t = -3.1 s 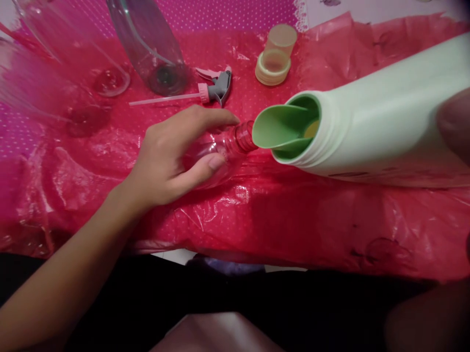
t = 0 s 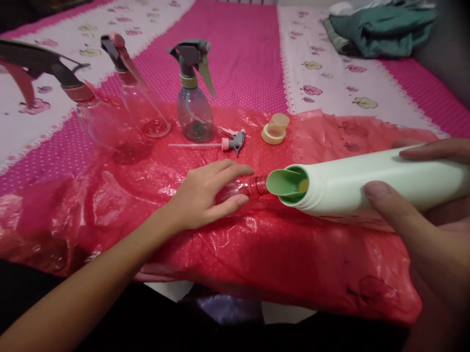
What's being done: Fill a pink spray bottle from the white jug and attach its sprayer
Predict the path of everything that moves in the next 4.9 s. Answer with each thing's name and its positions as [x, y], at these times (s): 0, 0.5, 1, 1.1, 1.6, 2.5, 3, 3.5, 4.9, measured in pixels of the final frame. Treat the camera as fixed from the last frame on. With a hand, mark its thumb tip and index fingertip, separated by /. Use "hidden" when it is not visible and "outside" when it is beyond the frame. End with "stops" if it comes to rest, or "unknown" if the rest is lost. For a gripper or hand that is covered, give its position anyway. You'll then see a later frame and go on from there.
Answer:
white jug with green spout: hidden hidden [396, 178] [407, 179] [421, 181] [425, 181] [421, 181] stops
left hand: [249, 197]/[253, 177] [248, 197]/[252, 177] [247, 196]/[250, 175] [246, 194]/[250, 175] [243, 193]/[252, 174] [241, 191]/[249, 174] [241, 190]/[250, 174] [236, 193]/[235, 165] [236, 193]/[236, 167]

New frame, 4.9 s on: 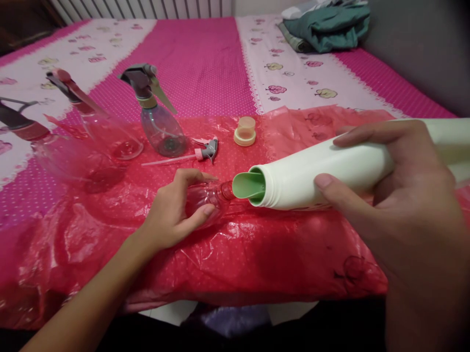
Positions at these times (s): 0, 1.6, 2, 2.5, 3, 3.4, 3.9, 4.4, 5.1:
right hand: [319, 179]/[334, 146] [323, 179]/[334, 146] [334, 194]/[330, 146] [327, 208]/[377, 91] unknown

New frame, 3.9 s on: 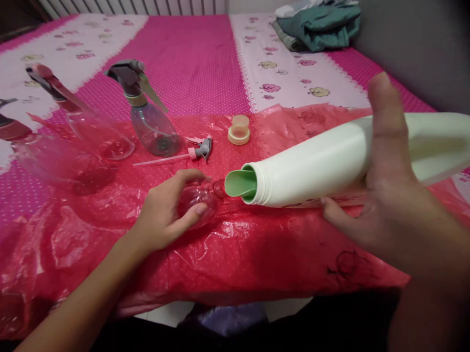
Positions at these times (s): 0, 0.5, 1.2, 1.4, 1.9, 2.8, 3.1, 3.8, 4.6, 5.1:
right hand: [318, 204]/[373, 83] [314, 207]/[364, 88] [318, 205]/[360, 90] [322, 203]/[359, 91] [316, 199]/[351, 95] [318, 201]/[346, 99] [320, 198]/[343, 100] [323, 198]/[334, 106] [322, 199]/[331, 109] [319, 196]/[327, 111]

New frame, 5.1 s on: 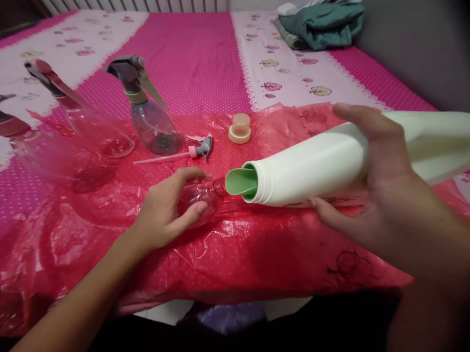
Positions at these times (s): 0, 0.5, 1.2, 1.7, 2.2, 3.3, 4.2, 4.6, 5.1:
right hand: [321, 196]/[330, 109] [325, 192]/[332, 107] [326, 196]/[328, 112] [322, 197]/[323, 120] [324, 198]/[321, 125] [328, 198]/[323, 124] [323, 198]/[323, 126] [322, 199]/[325, 123] [329, 198]/[327, 122]

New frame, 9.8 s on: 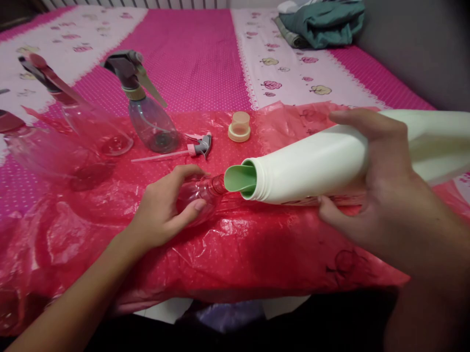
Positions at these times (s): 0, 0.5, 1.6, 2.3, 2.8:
right hand: [325, 197]/[326, 116] [317, 197]/[329, 115] [317, 197]/[328, 111] [314, 199]/[329, 113] [313, 198]/[328, 117]

